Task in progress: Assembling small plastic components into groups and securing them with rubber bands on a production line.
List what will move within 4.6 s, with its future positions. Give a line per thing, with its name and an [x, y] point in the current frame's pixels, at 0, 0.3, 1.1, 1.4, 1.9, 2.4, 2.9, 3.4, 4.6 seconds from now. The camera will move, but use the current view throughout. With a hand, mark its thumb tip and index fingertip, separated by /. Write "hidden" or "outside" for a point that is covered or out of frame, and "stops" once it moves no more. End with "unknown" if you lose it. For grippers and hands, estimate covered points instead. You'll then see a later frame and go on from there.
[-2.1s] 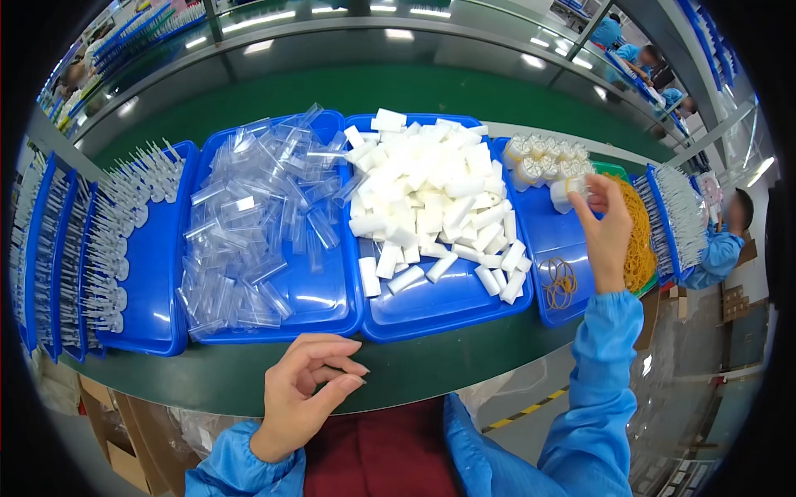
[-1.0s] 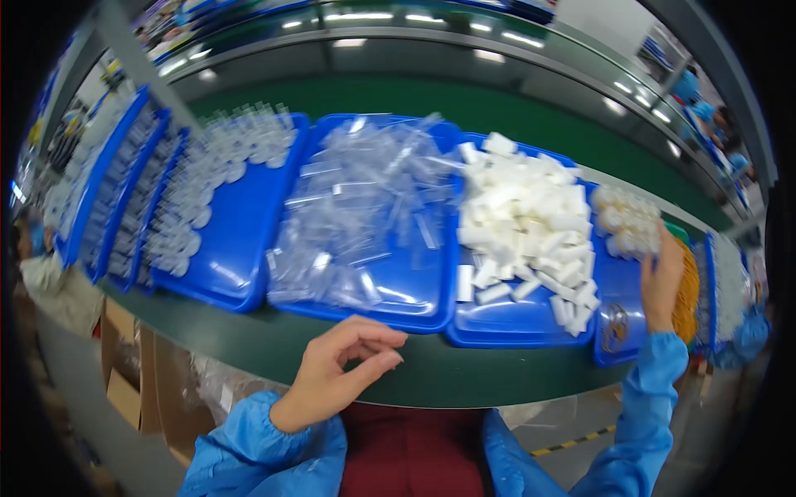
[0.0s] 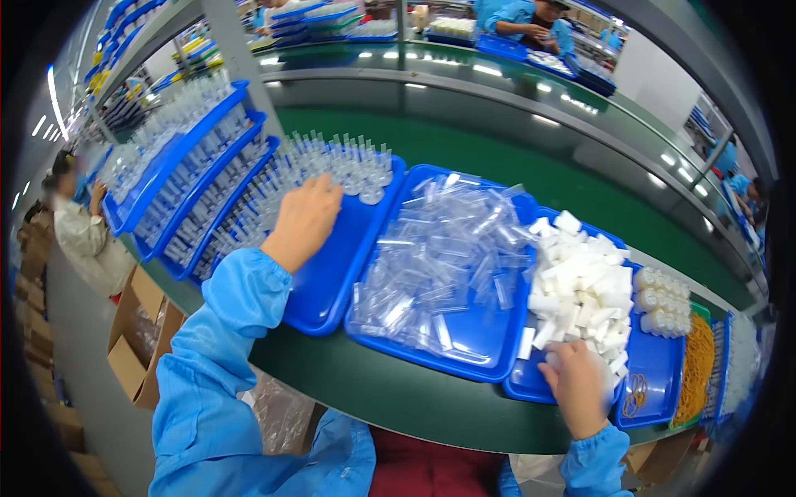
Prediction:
white pronged plastic base: hidden [321, 187] [469, 403] [479, 425] [469, 415] [463, 412] [464, 405] [476, 407] [471, 411]
white foam piece: [549, 364] [550, 368] [540, 368] [527, 375] [501, 409] [491, 403] [487, 387] [498, 386] hidden
white foam piece: [581, 353] [581, 353] [581, 353] [581, 353] [581, 353] [581, 353] [568, 368] [519, 397] [522, 393]
left hand: [331, 208]/[331, 199] [314, 213]/[321, 204] [454, 413]/[475, 393] [468, 433]/[489, 419] [453, 418]/[475, 407] [447, 415]/[471, 407] [450, 415]/[476, 408] [458, 421]/[489, 406] [456, 418]/[482, 407]
right hand: [546, 368]/[552, 348] [550, 374]/[547, 358] [539, 374]/[546, 345] [535, 371]/[530, 354] [512, 403]/[508, 385] [502, 401]/[501, 385] [571, 378]/[570, 358] [510, 410]/[514, 378] [512, 400]/[510, 386]

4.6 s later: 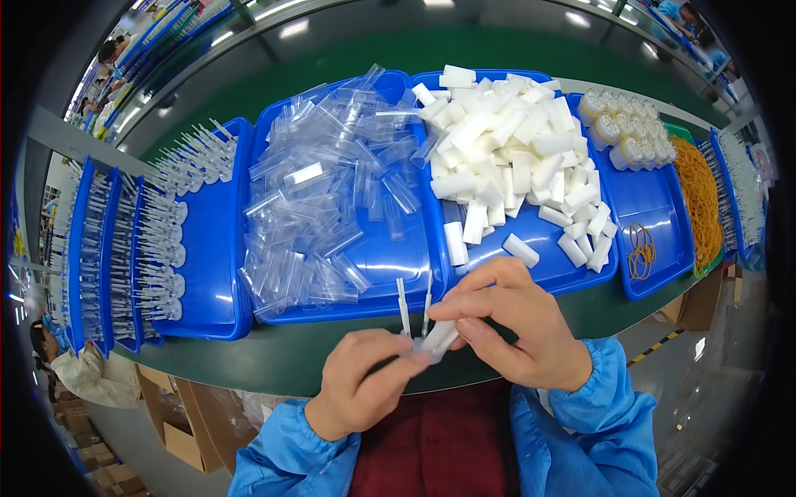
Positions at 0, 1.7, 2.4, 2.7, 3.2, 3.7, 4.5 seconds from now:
white pronged plastic base: [423, 354] [411, 356] [423, 345] [421, 345] [439, 358] [431, 363] [430, 351]
white foam piece: [440, 338] [441, 337] [438, 315] [435, 315] hidden hidden hidden
white foam piece: [521, 250] [521, 250] [522, 249] [519, 245] [464, 304] [443, 342] [444, 322]
left hand: [415, 364]/[427, 350] [404, 362]/[389, 332] [417, 352]/[419, 339] [415, 354]/[430, 349] [425, 380]/[451, 367] [419, 360]/[419, 356] [421, 355]/[430, 352]
right hand: [460, 330]/[444, 316] [460, 333]/[439, 307] [529, 258]/[524, 232] [526, 260]/[516, 234] [478, 292]/[469, 269] [457, 334]/[441, 313] [477, 320]/[466, 288]

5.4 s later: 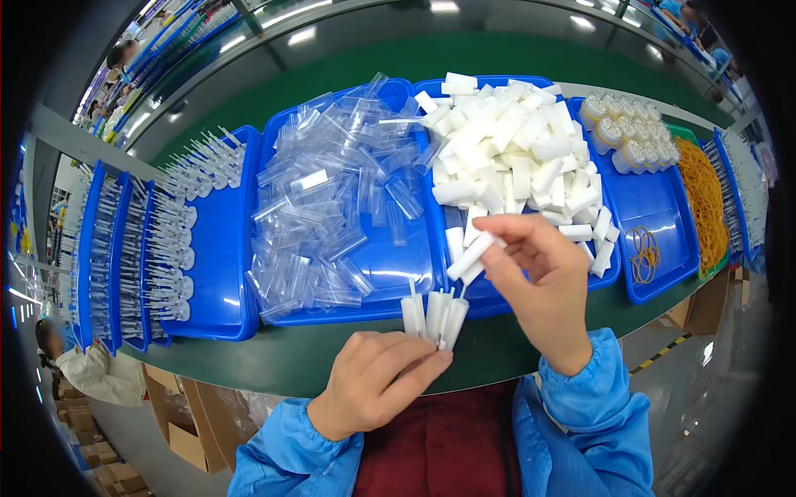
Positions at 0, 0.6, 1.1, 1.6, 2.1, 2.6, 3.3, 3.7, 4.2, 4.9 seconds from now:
white pronged plastic base: [434, 348] [426, 358] [419, 339] [422, 332] [454, 358] [441, 356] [437, 346] [429, 368] [333, 348] [315, 323]
white foam piece: [470, 257] [439, 336] [436, 312] hidden hidden hidden hidden hidden hidden hidden
white foam piece: [575, 232] [575, 232] [575, 232] [512, 259] [463, 285] [447, 328] hidden hidden hidden hidden
left hand: [422, 371]/[443, 350] [419, 356]/[416, 348] [407, 348]/[419, 341] [413, 342]/[428, 331] [435, 379]/[459, 362] [426, 372]/[446, 357] [445, 364]/[431, 325] [442, 393]/[459, 376] [357, 357]/[334, 334] [337, 334]/[314, 300]
right hand: [486, 253]/[478, 225] [452, 328]/[430, 307] [600, 253]/[611, 227] [524, 272]/[519, 239] [473, 273]/[465, 259] [458, 329]/[446, 309] [468, 353]/[482, 328] [464, 378]/[477, 351] [402, 311]/[378, 275] [428, 279]/[413, 258]

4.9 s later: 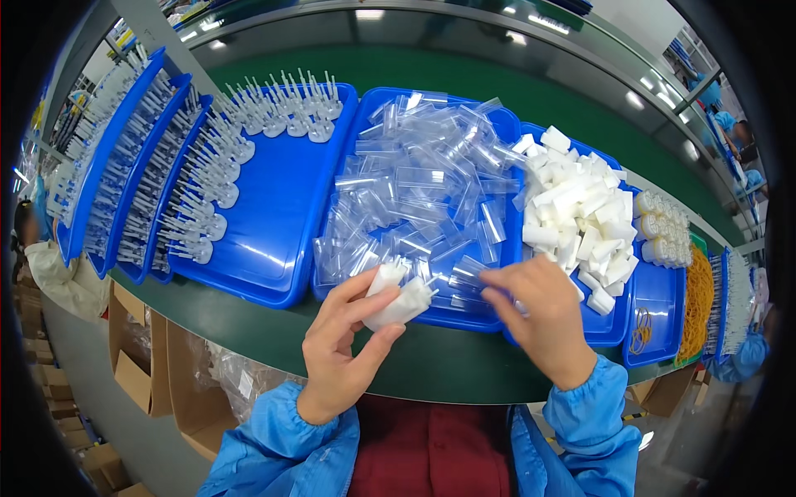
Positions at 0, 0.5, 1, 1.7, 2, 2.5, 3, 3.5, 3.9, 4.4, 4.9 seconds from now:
white pronged plastic base: [382, 314] [407, 323] [414, 330] [450, 346] [452, 351] [446, 353] [444, 353] [446, 351] [462, 354] [456, 359] [412, 341]
clear plastic sleeve: [471, 275] [474, 289] [526, 266] [518, 331] [509, 332] [503, 344] [502, 335] [504, 334] [499, 340] [483, 357] [447, 338]
left hand: [399, 330]/[392, 292] [421, 336]/[420, 302] [430, 346]/[431, 313] [463, 356]/[472, 329] [462, 360]/[470, 335] [463, 357]/[469, 340] [464, 361]/[466, 338] [462, 360]/[470, 331] [466, 368]/[472, 332] [464, 380]/[461, 339] [430, 357]/[434, 323]
right hand: [492, 300]/[489, 279] [477, 305]/[477, 292] [508, 286]/[522, 246] [513, 338]/[530, 308] [511, 344]/[518, 312] [497, 351]/[512, 324] [503, 341]/[511, 316] [501, 344]/[512, 315] [509, 343]/[521, 312] [483, 378]/[503, 342] [491, 293]/[487, 276]

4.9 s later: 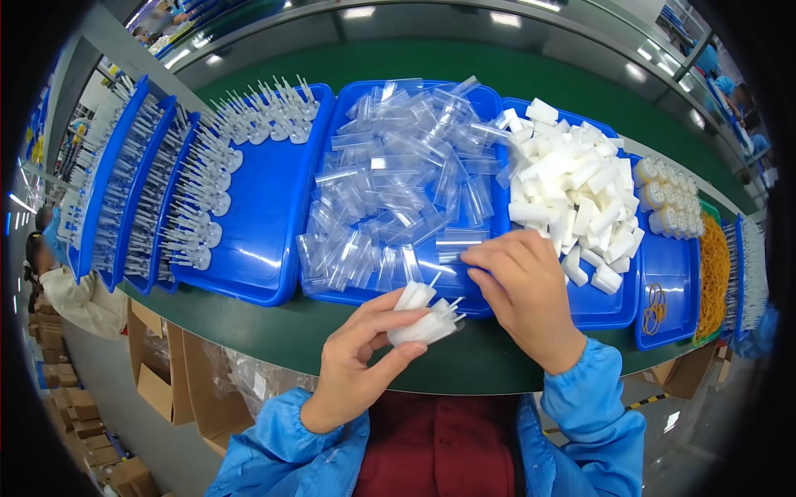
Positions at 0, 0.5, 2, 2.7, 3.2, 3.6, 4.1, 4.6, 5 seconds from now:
white pronged plastic base: [399, 332] [395, 328] [425, 332] [423, 347] [395, 333] [404, 333] [410, 334] [410, 338] [422, 345]
clear plastic sleeve: [458, 257] [484, 263] [501, 312] [452, 353] hidden hidden hidden hidden hidden
clear plastic sleeve: [456, 245] [456, 245] [456, 245] [456, 245] [455, 259] [487, 274] [482, 317] [473, 332] [473, 330]
left hand: [419, 348]/[421, 312] [415, 344]/[415, 312] [420, 352]/[409, 317] [438, 363]/[445, 325] [414, 347]/[417, 315] [422, 344]/[427, 314] [430, 343]/[435, 317] [432, 346]/[435, 322] [436, 358]/[437, 319]
right hand: [481, 278]/[475, 260] [476, 269]/[496, 217] [489, 320]/[508, 287] [457, 370]/[462, 336] [472, 275]/[470, 259] [472, 295]/[494, 238] [471, 327]/[501, 292] [462, 339]/[492, 306] [468, 340]/[490, 300]

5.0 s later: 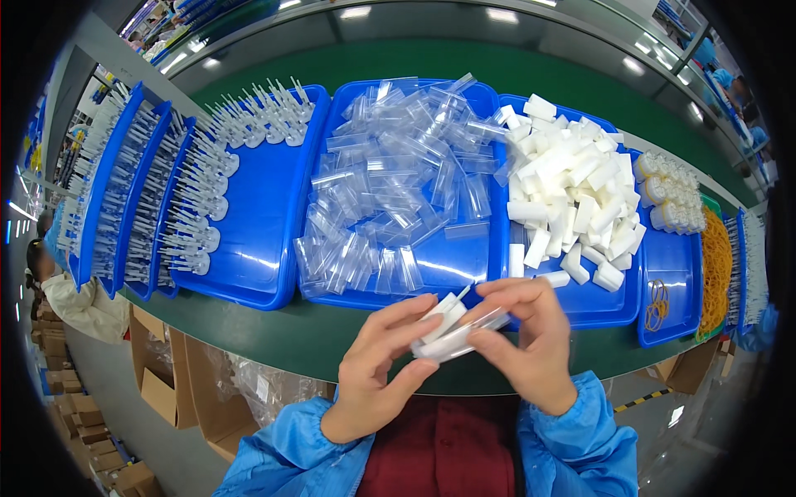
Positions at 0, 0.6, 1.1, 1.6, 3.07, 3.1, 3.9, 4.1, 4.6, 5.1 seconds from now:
white pronged plastic base: [422, 347] [431, 351] [438, 353] [393, 332] [429, 335] [430, 336] [419, 340] [431, 356] [406, 351] [347, 326]
clear plastic sleeve: [473, 331] [472, 351] [472, 353] [428, 330] hidden hidden hidden hidden hidden hidden
clear plastic sleeve: [466, 229] [466, 229] [466, 229] [467, 232] [484, 313] [486, 314] [454, 337] [469, 345] [446, 353] hidden
left hand: [436, 360]/[436, 320] [439, 367]/[424, 322] [450, 373]/[455, 339] [413, 345]/[413, 313] [453, 333]/[456, 310] [453, 333]/[457, 310] [431, 360]/[412, 322] [422, 363]/[413, 333] [417, 365]/[418, 327] [357, 334]/[346, 302]
right hand: [467, 341]/[490, 300] [467, 368]/[492, 321] [459, 364]/[474, 335] [474, 253]/[469, 238] [494, 312]/[505, 289] [494, 312]/[505, 288] [457, 345]/[476, 310] [468, 353]/[481, 309] [444, 368]/[448, 335] [454, 267]/[449, 250]

